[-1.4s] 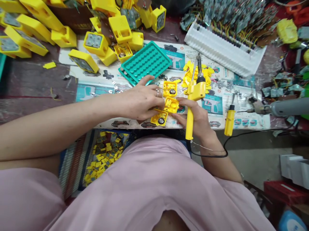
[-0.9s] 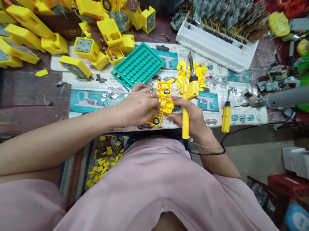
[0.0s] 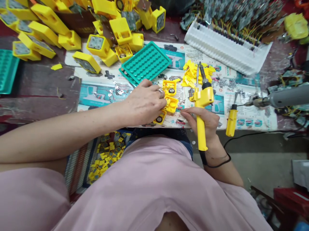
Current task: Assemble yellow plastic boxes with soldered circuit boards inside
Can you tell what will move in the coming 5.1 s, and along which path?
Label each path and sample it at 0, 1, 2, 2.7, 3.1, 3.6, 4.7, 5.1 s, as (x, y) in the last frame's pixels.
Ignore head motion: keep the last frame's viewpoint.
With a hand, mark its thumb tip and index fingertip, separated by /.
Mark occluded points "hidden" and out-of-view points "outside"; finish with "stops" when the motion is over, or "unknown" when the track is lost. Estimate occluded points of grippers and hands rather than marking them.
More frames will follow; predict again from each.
yellow soldering gun: (201, 108) (219, 122) (222, 119) (227, 126) (215, 129) (204, 128) (219, 124) (217, 115)
left hand: (160, 107)/(156, 108) (157, 107)/(153, 111) (158, 109)/(157, 111) (160, 97)/(160, 98) stops
right hand: (182, 113)/(183, 112) (207, 130)/(220, 97) (209, 117)/(226, 104) (225, 117)/(231, 101) (203, 124)/(215, 110) (193, 125)/(199, 124) (208, 123)/(221, 111) unknown

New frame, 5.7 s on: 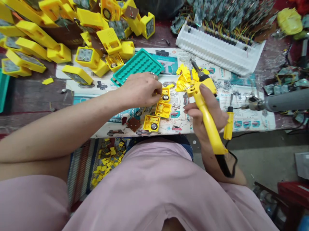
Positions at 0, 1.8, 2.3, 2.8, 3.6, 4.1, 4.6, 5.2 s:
yellow soldering gun: (204, 108) (219, 119) (216, 120) (203, 123) (204, 128) (201, 129) (203, 128) (229, 126)
left hand: (158, 95)/(157, 96) (159, 91)/(159, 94) (158, 92)/(157, 95) (159, 92)/(158, 95) (163, 90)/(165, 95) (164, 91)/(165, 94) (164, 92)/(165, 95) (137, 107)/(139, 108)
right hand: (187, 110)/(197, 87) (216, 118)/(221, 95) (202, 115)/(217, 99) (192, 118)/(196, 120) (192, 122)/(197, 122) (190, 120)/(196, 125) (193, 122)/(198, 123) (212, 135)/(248, 111)

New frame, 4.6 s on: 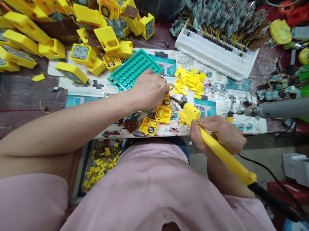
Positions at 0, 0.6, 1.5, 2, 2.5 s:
yellow soldering gun: (201, 131) (226, 130) (176, 120) (178, 137) hidden
left hand: (162, 93)/(164, 96) (136, 108)/(137, 109) (137, 126)/(140, 124) (138, 119)/(140, 118) (139, 121)/(139, 122)
right hand: (191, 124)/(197, 126) (209, 138)/(244, 116) (157, 130)/(160, 120) (162, 148)/(161, 132) unknown

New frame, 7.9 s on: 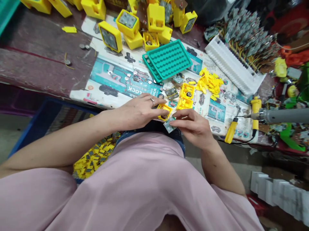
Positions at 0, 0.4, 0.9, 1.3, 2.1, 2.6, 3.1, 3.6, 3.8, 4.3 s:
small brown-backed circuit board: (169, 125) (169, 124) (171, 121) (170, 122) (165, 114) (161, 112) (163, 111) (160, 112) stops
left hand: (155, 113)/(167, 113) (159, 117)/(170, 111) (158, 118)/(163, 115) (157, 119)/(164, 116) (157, 119)/(160, 117) (155, 118)/(159, 116) (154, 119)/(160, 116) (156, 119)/(160, 104) (156, 117)/(162, 96) (156, 117)/(159, 112)
right hand: (179, 123)/(168, 127) (178, 125)/(169, 127) (180, 122)/(170, 119) (178, 124)/(171, 121) (168, 113)/(164, 106) (165, 116)/(161, 109) (167, 118)/(164, 111) (165, 121)/(160, 118) stops

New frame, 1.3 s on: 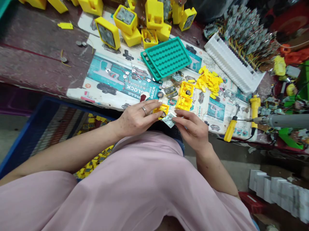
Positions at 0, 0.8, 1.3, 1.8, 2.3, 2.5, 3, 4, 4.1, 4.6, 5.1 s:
small brown-backed circuit board: (169, 120) (164, 113) (160, 110) (162, 109) (159, 111) (160, 111) stops
left hand: (157, 117)/(163, 114) (156, 118)/(159, 115) (155, 117)/(158, 115) (153, 117)/(159, 114) (155, 117)/(159, 102) (155, 116)/(162, 94) (155, 116)/(158, 111) (153, 116)/(158, 110) (153, 117)/(158, 111) stops
right hand: (177, 123)/(171, 119) (167, 111)/(164, 105) (164, 114)/(160, 107) (167, 116)/(163, 109) (165, 119)/(160, 116) (165, 118)/(161, 116) (164, 119)/(161, 116) stops

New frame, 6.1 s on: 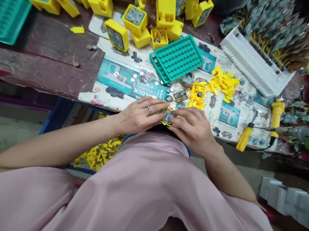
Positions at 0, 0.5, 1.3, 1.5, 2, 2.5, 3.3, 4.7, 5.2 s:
yellow plastic box: (167, 117) (168, 118) (167, 117) (168, 118) (167, 117) (173, 119) (188, 119) stops
small brown-backed circuit board: (168, 117) (168, 118) (168, 117) (168, 118) (167, 117) (173, 119) (188, 118) stops
left hand: (160, 121)/(165, 116) (161, 121)/(164, 118) (160, 120)/(166, 117) (160, 120)/(165, 116) (159, 121)/(162, 118) (168, 121)/(171, 120) (247, 101)/(244, 100) (170, 86)/(168, 86) (157, 87)/(158, 86)
right hand: (170, 128)/(169, 121) (169, 125)/(171, 121) (170, 124)/(170, 122) (171, 123)/(170, 123) (168, 119)/(169, 121) outside outside unknown

